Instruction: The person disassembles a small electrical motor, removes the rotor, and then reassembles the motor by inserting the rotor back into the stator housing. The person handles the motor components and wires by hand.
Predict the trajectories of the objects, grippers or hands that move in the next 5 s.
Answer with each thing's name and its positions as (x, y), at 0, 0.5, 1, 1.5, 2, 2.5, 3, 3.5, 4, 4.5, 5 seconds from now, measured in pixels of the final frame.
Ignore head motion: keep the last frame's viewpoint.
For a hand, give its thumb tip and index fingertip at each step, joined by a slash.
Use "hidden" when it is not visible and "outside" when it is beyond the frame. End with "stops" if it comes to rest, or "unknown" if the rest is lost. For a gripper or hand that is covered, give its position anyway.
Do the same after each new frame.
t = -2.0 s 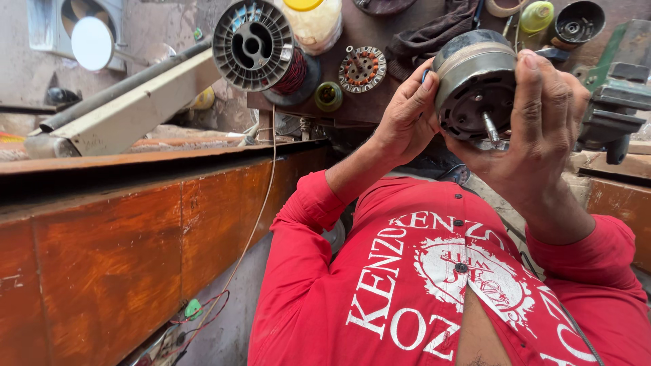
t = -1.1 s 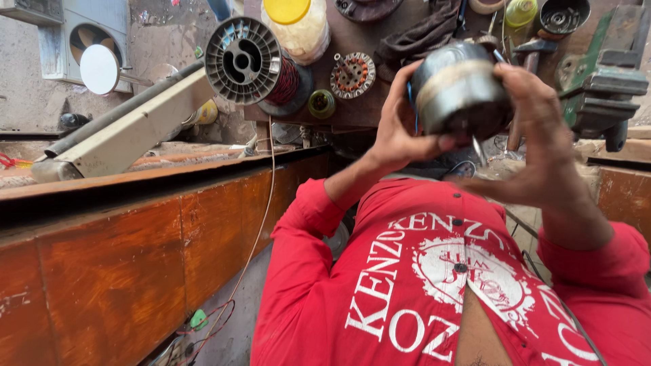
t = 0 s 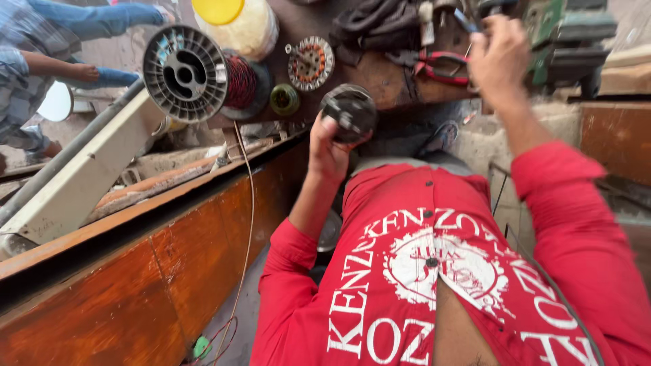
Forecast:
small cylindrical electric motor: (349, 113) (349, 112) (361, 106) (350, 98) (356, 95) (359, 97) (364, 100) (364, 100) (364, 109) (359, 104) (373, 80)
round metal motor end cap: (350, 110) (351, 113) (365, 110) (350, 98) (372, 99) (376, 101) (381, 105) (380, 106) (381, 115) (377, 110) (373, 78)
hammer with wooden handle: (483, 70) (488, 66) (445, 93) (434, 119) (487, 62) stops
left hand: (329, 121)/(344, 96) (330, 116)/(343, 100) (345, 119)/(350, 96) (332, 102)/(346, 92) (375, 113)/(333, 85) (379, 114)/(332, 81) (384, 121)/(333, 83) (381, 125)/(331, 86) (384, 133)/(335, 93) (380, 127)/(332, 90) (362, 79)/(364, 81)
right hand: (475, 33)/(488, 19) (487, 54)/(482, 55) (434, 109)/(429, 99) (432, 127)/(433, 108) (442, 85)/(445, 81) (394, 117)/(393, 106) (394, 124)/(402, 111) (397, 120)/(398, 104) (400, 130)/(397, 115) (395, 125)/(395, 115) (366, 109)/(377, 57)

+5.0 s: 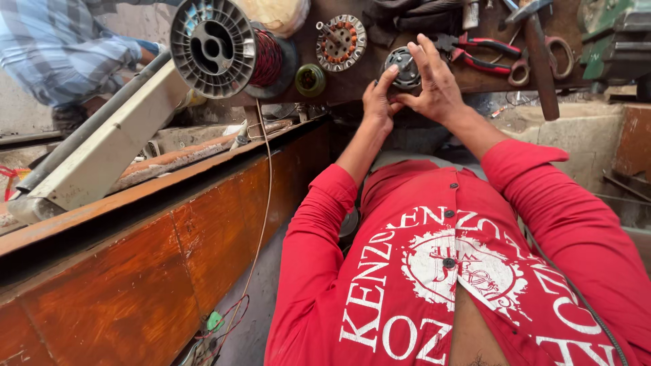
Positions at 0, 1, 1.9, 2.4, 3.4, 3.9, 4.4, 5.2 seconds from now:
small cylindrical electric motor: (405, 69) (413, 55) (406, 59) (406, 60) (411, 64) (409, 65) (405, 62) (414, 57)
round metal motor end cap: (405, 67) (409, 49) hidden hidden hidden hidden hidden (415, 48)
left hand: (394, 68)/(395, 71) (388, 63)/(400, 65) (385, 56)/(399, 60) stops
right hand: (395, 100)/(412, 45) (393, 74)/(416, 44) (425, 56)/(423, 36) (414, 49)/(410, 40) (519, 14)/(509, 13) unknown

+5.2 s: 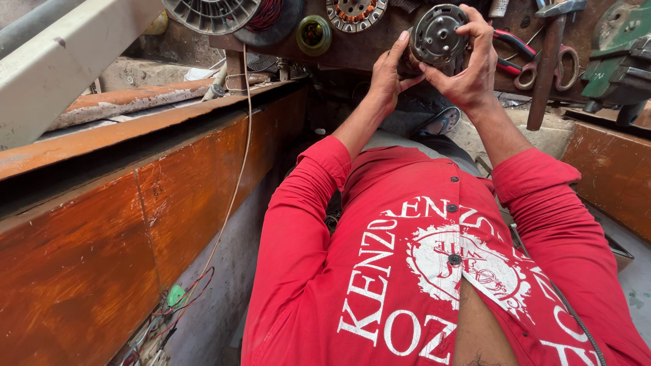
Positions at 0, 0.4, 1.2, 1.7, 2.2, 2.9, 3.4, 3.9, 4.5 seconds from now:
small cylindrical electric motor: (433, 45) (434, 44) (418, 51) (444, 59) (544, 129) (499, 47) (484, 56) (509, 59) (548, 49)
round metal motor end cap: (441, 35) (441, 34) (428, 47) (457, 72) (554, 158) (503, 67) (484, 77) (508, 81) (543, 76)
left hand: (402, 36)/(414, 46) (402, 36)/(414, 45) (380, 39)/(409, 46) (438, 88)/(422, 45) (533, 197)/(470, 106) (450, 36)/outside (432, 28)/(465, 8) (457, 24)/(484, 11) (490, 13)/outside
right hand: (424, 66)/(463, 34) (424, 67)/(466, 22) (413, 74)/(438, 22) (429, 97)/(487, 48) (602, 152)/(620, 112) (449, 91)/(568, 22) (447, 99)/(526, 25) (462, 103)/(573, 34) (489, 100)/(649, 32)

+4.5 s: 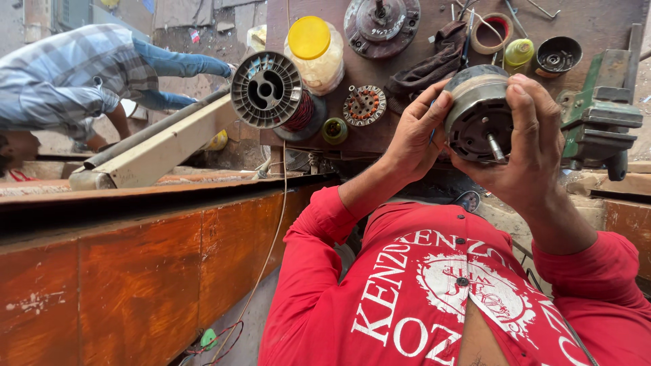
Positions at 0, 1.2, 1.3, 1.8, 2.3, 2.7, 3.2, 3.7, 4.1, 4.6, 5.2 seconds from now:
small cylindrical electric motor: (481, 110) (458, 148) (446, 154) (415, 153) (419, 148) (413, 144) (406, 136) (419, 129) (421, 133) (418, 132) (417, 136)
round metal motor end cap: (484, 126) (465, 163) (453, 169) (417, 155) (423, 152) (415, 145) (420, 142) (433, 136) (435, 141) stops
hammer with wooden handle: (529, 115) (529, 115) (529, 115) (528, 120) (492, 150) (469, 186) (540, 129) (534, 139) stops
left hand: (442, 95)/(460, 81) (457, 185)/(437, 124) (450, 184)/(431, 130) (402, 153)/(405, 136) (409, 152)/(406, 133) (397, 144)/(402, 132) (422, 150)/(390, 122) (434, 148)/(398, 111) (436, 155)/(403, 114) (433, 154)/(400, 114) (431, 153)/(397, 113)
right hand: (453, 146)/(513, 90) (494, 123)/(460, 110) (473, 128)/(450, 120) (522, 129)/(537, 122) (493, 157)/(483, 139) (465, 187)/(466, 164) (537, 128)/(551, 111) (442, 154)/(449, 142) (442, 160)/(443, 155) (450, 150)/(448, 153) (445, 156)/(447, 146)

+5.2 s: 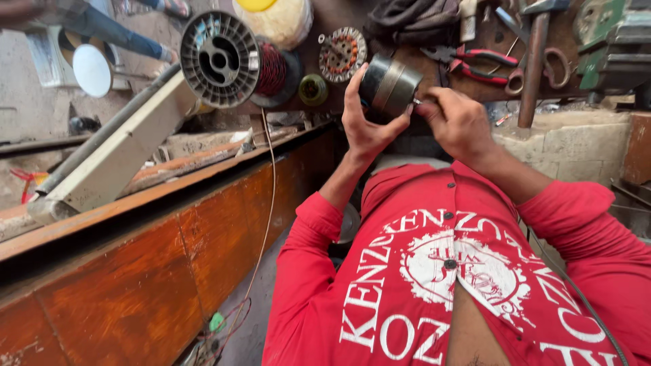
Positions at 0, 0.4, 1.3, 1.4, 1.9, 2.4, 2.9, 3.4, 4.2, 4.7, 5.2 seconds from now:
small cylindrical electric motor: (390, 86) (395, 86) (400, 100) (399, 99) (403, 96) (380, 91) (392, 139) (402, 139) (411, 60) (422, 30) (425, 31)
round metal motor end cap: (406, 93) (411, 95) (418, 109) (417, 107) (422, 103) (396, 100) (393, 143) (403, 140) (423, 66) (434, 36) (435, 38)
left hand: (407, 106)/(361, 65) (410, 112)/(365, 69) (414, 128)/(364, 89) (415, 129)/(365, 88) (420, 124)/(368, 86) (395, 121)/(358, 79) (382, 148)/(383, 125) (393, 143)/(391, 125) (417, 65)/(396, 48) (440, 39)/(407, 15) (437, 53)/(410, 8)
right hand: (425, 105)/(426, 92) (428, 111)/(425, 99) (431, 119)/(433, 114) (428, 126)/(434, 113) (433, 121)/(442, 110) (462, 82)/(456, 97) (537, 11)/(545, 2) (525, 13)/(531, 3) (494, 7)/outside outside outside

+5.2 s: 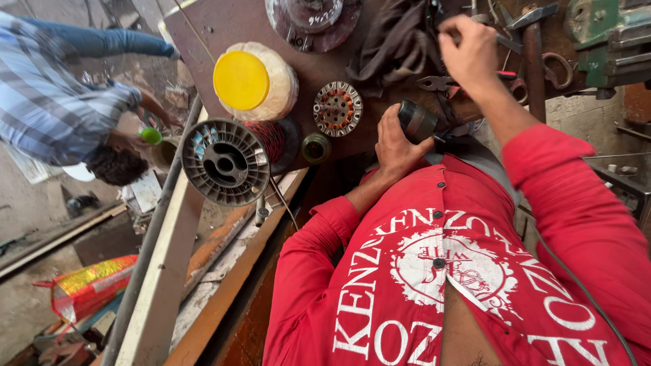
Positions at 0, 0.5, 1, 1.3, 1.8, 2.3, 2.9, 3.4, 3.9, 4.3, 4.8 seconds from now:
small cylindrical electric motor: (416, 121) (413, 120) (402, 124) (403, 130) (411, 132) (423, 132) (429, 134) (421, 135) (434, 139) stops
round metal motor end cap: (426, 126) (423, 125) (415, 128) (416, 133) (426, 137) (437, 138) (444, 141) (436, 141) (450, 145) (456, 148) (458, 151)
long thin metal bolt: hidden hidden (472, 61) (426, 125) (444, 134) (463, 140) (461, 140) (454, 137) (463, 136) hidden hidden
left hand: (431, 138)/(397, 103) (429, 137)/(395, 103) (416, 135)/(385, 111) (407, 139)/(387, 119) (430, 148)/(392, 119) (442, 151)/(403, 115) (447, 154)/(408, 115) (441, 153)/(401, 116) (451, 157)/(408, 125) (457, 161)/(427, 138) (459, 160)/(434, 145)
right hand: (436, 37)/(437, 27) (440, 58)/(452, 59) (473, 49)/(467, 45) (436, 132)/(432, 120) (446, 138)/(446, 130) (476, 145)/(475, 136) (471, 150)/(468, 137) (469, 139)/(463, 148) (472, 135)/(464, 143) (488, 134)/(476, 145) (492, 139)/(466, 136)

